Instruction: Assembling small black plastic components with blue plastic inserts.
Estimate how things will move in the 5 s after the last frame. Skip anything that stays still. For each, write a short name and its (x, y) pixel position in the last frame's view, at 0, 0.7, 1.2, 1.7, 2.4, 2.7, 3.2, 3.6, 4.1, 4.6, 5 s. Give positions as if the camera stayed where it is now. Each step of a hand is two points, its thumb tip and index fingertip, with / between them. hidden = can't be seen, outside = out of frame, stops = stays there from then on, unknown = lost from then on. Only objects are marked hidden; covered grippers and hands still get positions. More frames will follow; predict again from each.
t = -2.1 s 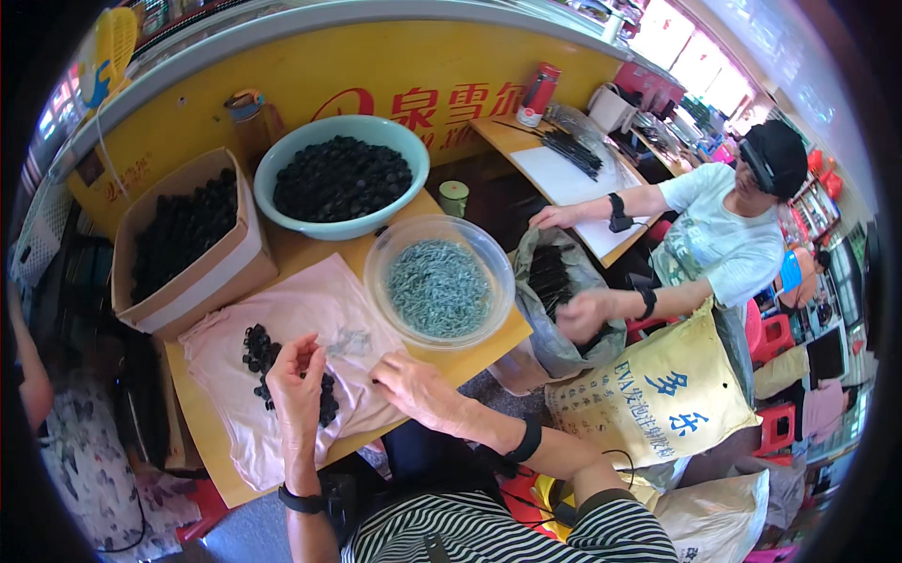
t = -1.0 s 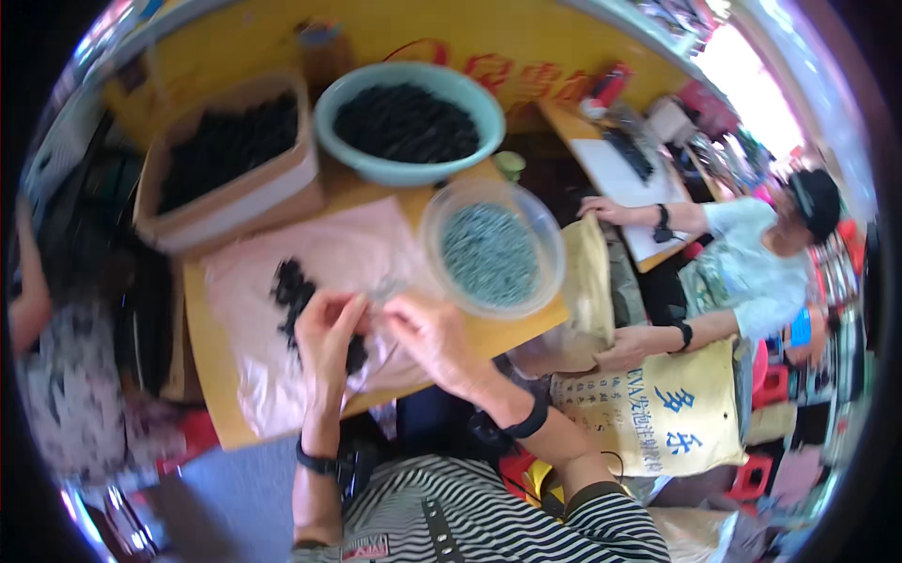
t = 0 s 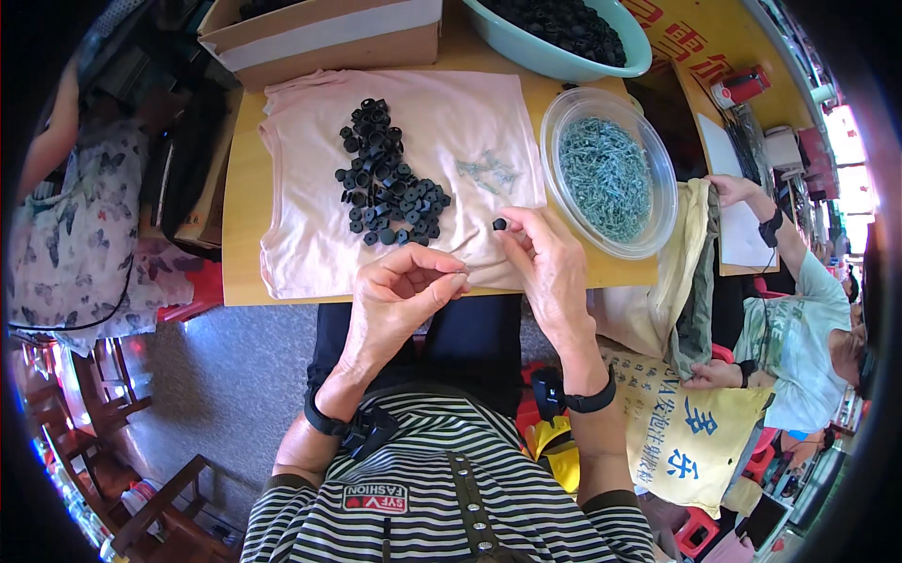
black plastic cap: (499, 224) (486, 267) (466, 273) (471, 287) (462, 254) (464, 248) (454, 239) (464, 254) (470, 258) (443, 266) (441, 265)
small bluish screw: (464, 273) (468, 270) (452, 276) (459, 290) (452, 258) (455, 251) (443, 241) (452, 259) (456, 259) hidden hidden
black plastic knob body: hidden hidden hidden hidden hidden (371, 220) (426, 241) (435, 258) (438, 262) stops
left hand: (454, 277)/(454, 267) (451, 285)/(456, 269) (438, 289)/(437, 270) (449, 298)/(449, 281) (382, 223)/(375, 210) (383, 223)/(375, 212) (411, 254)/(414, 230) (430, 267)/(424, 233) (428, 280)/(425, 248) (417, 282)/(411, 246) (424, 283)/(419, 251)
right hand: (507, 241)/(509, 219) (503, 271)/(485, 253) (483, 275)/(471, 264) (484, 287)/(472, 278) (472, 269)/(468, 245) (473, 263)/(469, 239) (467, 248)/(456, 223) (483, 259)/(468, 237) (481, 270)/(471, 244) (452, 283)/(456, 253) (457, 280)/(454, 249)

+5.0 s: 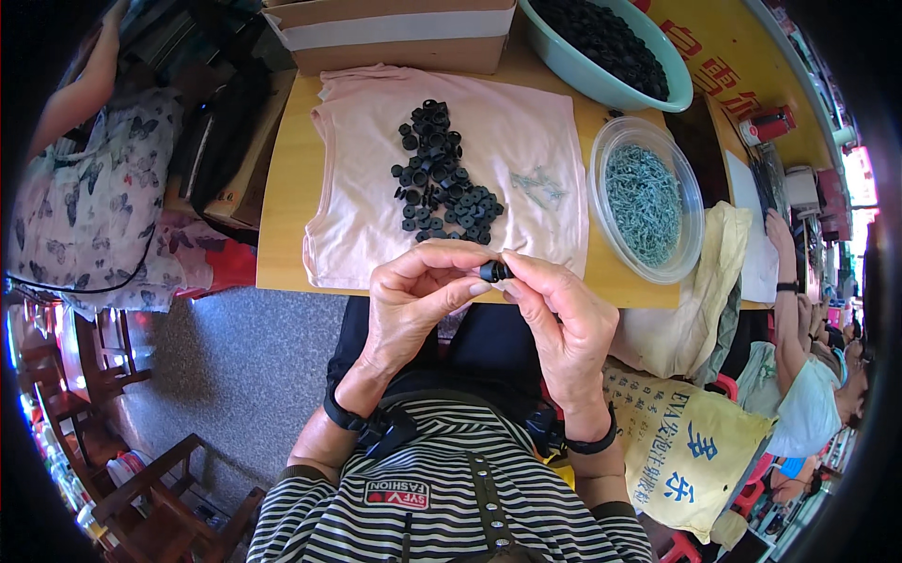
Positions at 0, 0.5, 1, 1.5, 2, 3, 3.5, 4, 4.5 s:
black plastic cap: (502, 270) (503, 263) (500, 255) (505, 261) (516, 219) hidden hidden hidden hidden
black plastic knob body: (489, 272) (493, 266) (491, 260) (498, 265) (511, 220) hidden hidden hidden hidden
black plastic cap: hidden hidden hidden hidden hidden (519, 258) (544, 262) (556, 258) (550, 264)
small bluish screw: hidden hidden hidden hidden hidden hidden hidden (540, 205) (519, 248)
left hand: (478, 286)/(476, 254) (484, 284)/(483, 253) (482, 276)/(481, 249) (488, 274)/(490, 257) (475, 248)/(479, 227) (512, 266)/(517, 240) (531, 210)/(534, 203) (528, 214)/(528, 206) (500, 261)/(505, 245)
right hand: (511, 287)/(515, 257) (517, 277)/(512, 248) (502, 280)/(507, 239) (503, 276)/(509, 244) (529, 223)/(530, 198) (538, 261)/(521, 249) (549, 272)/(552, 261) (557, 272)/(561, 258) (564, 271)/(545, 250)

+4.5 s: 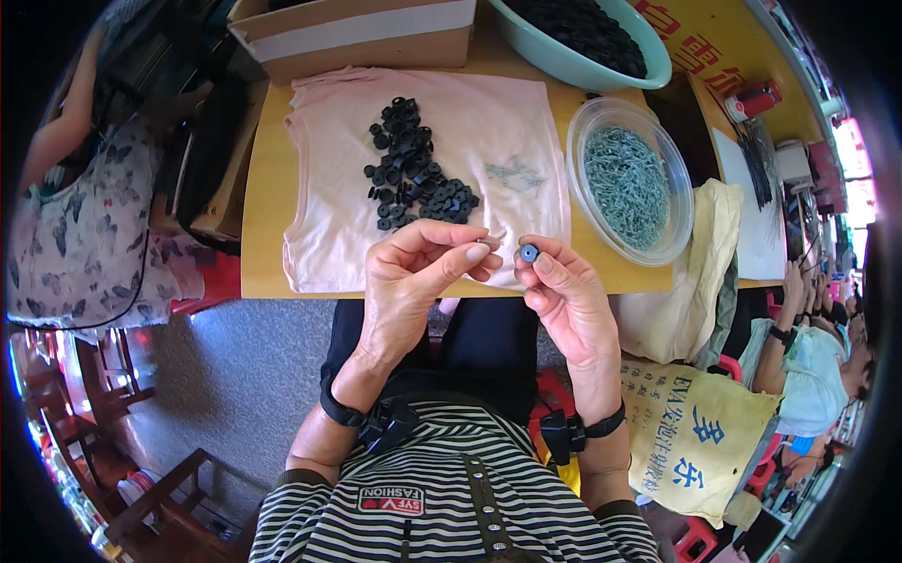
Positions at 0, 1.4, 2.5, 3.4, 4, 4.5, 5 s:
black plastic cap: (528, 253) (504, 252) (503, 256) (506, 241) (494, 239) (503, 243) (559, 270)
small bluish screw: (493, 239) (499, 254) (489, 258) (495, 242) (483, 240) (491, 245) (552, 274)
black plastic knob body: hidden hidden hidden (459, 234) (423, 203) (441, 218) (509, 268)
left hand: (474, 254)/(479, 237) (393, 238)/(390, 219) (416, 213)/(412, 193) (455, 246)/(459, 220) (430, 217)/(428, 189) (436, 239)/(433, 202) (501, 287)/(501, 248)
right hand: (543, 259)/(522, 239) (516, 259)/(504, 237) (509, 267)/(507, 247) (516, 250)/(510, 233) (503, 250)/(497, 231) (514, 258)/(507, 233) (571, 280)/(557, 251)

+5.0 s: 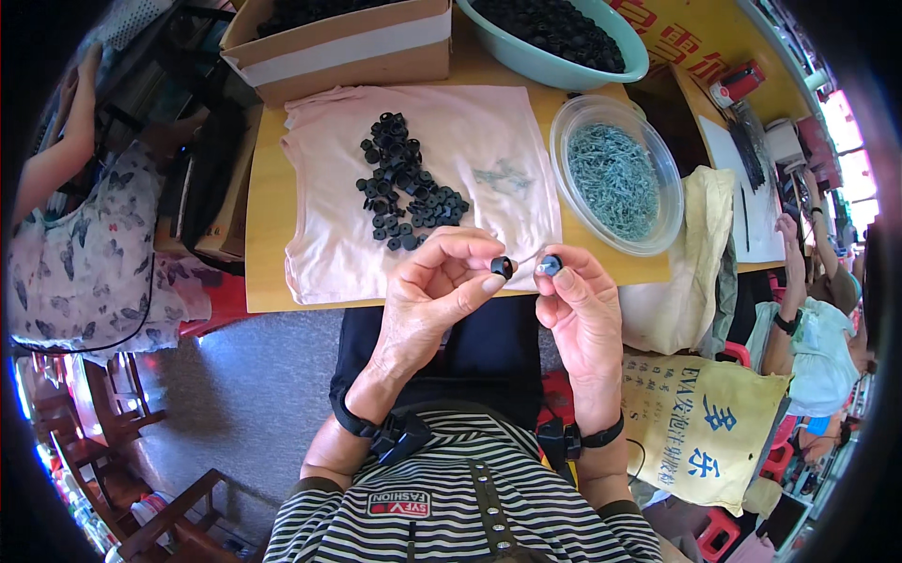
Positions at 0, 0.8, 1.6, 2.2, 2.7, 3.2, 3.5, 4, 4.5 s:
black plastic cap: (550, 265) (526, 278) (518, 264) (506, 260) (502, 263) (493, 246) (493, 241) hidden hidden
black plastic knob body: (500, 266) (506, 278) (507, 271) (498, 267) (496, 267) (487, 251) (487, 246) hidden hidden
left hand: (494, 285)/(491, 247) (496, 300)/(494, 267) (499, 291)/(495, 268) (490, 290)/(487, 265) (487, 282)/(485, 261) (472, 264)/(471, 243) (472, 255)/(476, 234) (382, 218)/(383, 207) (394, 227)/(392, 202)
right hand: (562, 273)/(547, 246) (533, 296)/(538, 268) (528, 272)/(518, 249) (501, 286)/(508, 242) (500, 274)/(503, 246) (493, 264)/(494, 231) (493, 259)/(494, 228) (575, 43)/(591, 20) (434, 187)/(439, 176)

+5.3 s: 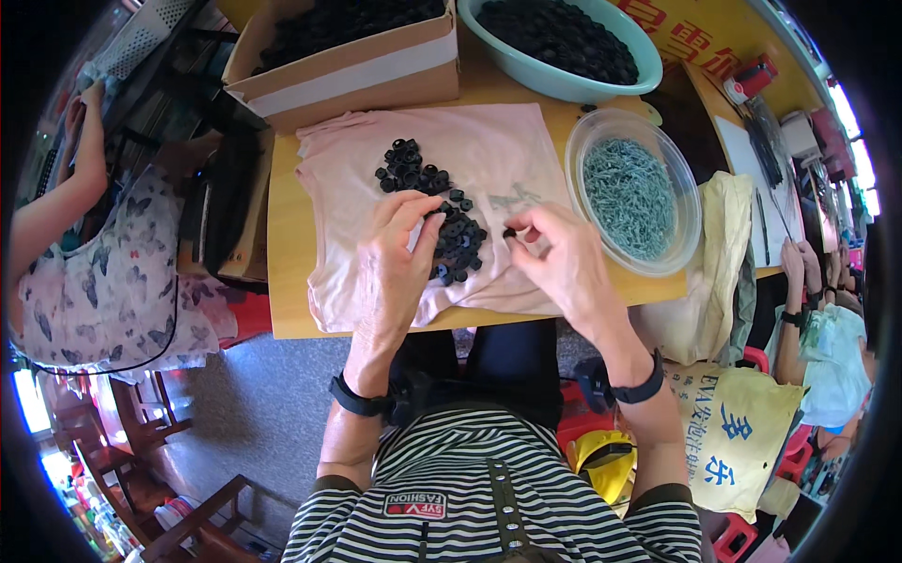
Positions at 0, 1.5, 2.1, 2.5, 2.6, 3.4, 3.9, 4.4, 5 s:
black plastic cap: (509, 232) (507, 273) (487, 296) (519, 272) (527, 265) (511, 268) (520, 262) (527, 253) (504, 272)
small bluish screw: hidden (494, 231) (491, 243) (489, 251) (490, 256) (503, 261) (510, 264) (515, 256) (494, 277)
left hand: (440, 221)/(439, 203) (494, 243)/(483, 223) (483, 251)/(479, 251) (481, 263)/(484, 255) (485, 271)/(486, 260) (489, 287)/(489, 267) (500, 273)/(505, 249) (455, 204)/(452, 194) (476, 260)/(471, 232)
right hand: (513, 239)/(507, 219) (515, 286)/(516, 261) (499, 304)/(495, 284) (527, 289)/(521, 262) (541, 276)/(525, 253) (526, 272)/(512, 257) (527, 269)/(519, 253) (536, 261)/(526, 244) (515, 286)/(505, 258)

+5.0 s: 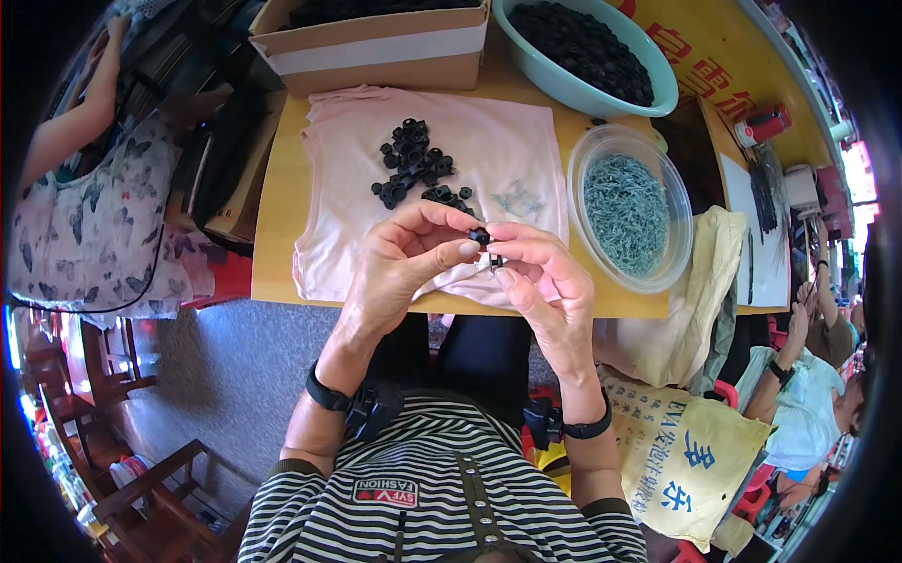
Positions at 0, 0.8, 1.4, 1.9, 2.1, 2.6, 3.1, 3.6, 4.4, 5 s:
black plastic cap: (496, 262) (525, 263) (502, 271) (495, 273) (495, 273) (498, 266) (494, 267) (490, 259) (611, 64) hidden
small bluish screw: (485, 265) (518, 266) hidden hidden hidden hidden hidden hidden hidden hidden
black plastic knob body: (479, 236) (486, 272) (480, 270) (483, 274) (484, 275) (489, 272) (487, 271) (483, 264) (607, 66) hidden
left hand: (469, 247)/(469, 219) (472, 283)/(473, 254) (464, 284)/(468, 254) (470, 290)/(474, 264) (473, 291)/(476, 265) (476, 288)/(478, 265) (475, 284)/(475, 262) (471, 277)/(470, 259) (406, 221)/(415, 211) (439, 220)/(442, 212)
right hand: (505, 277)/(499, 248) (547, 272)/(519, 249) (508, 289)/(510, 262) (508, 292)/(505, 259) (508, 290)/(506, 257) (503, 290)/(504, 248) (491, 284)/(499, 249) (489, 280)/(493, 243) (607, 74)/(612, 66) (489, 205)/(487, 192)

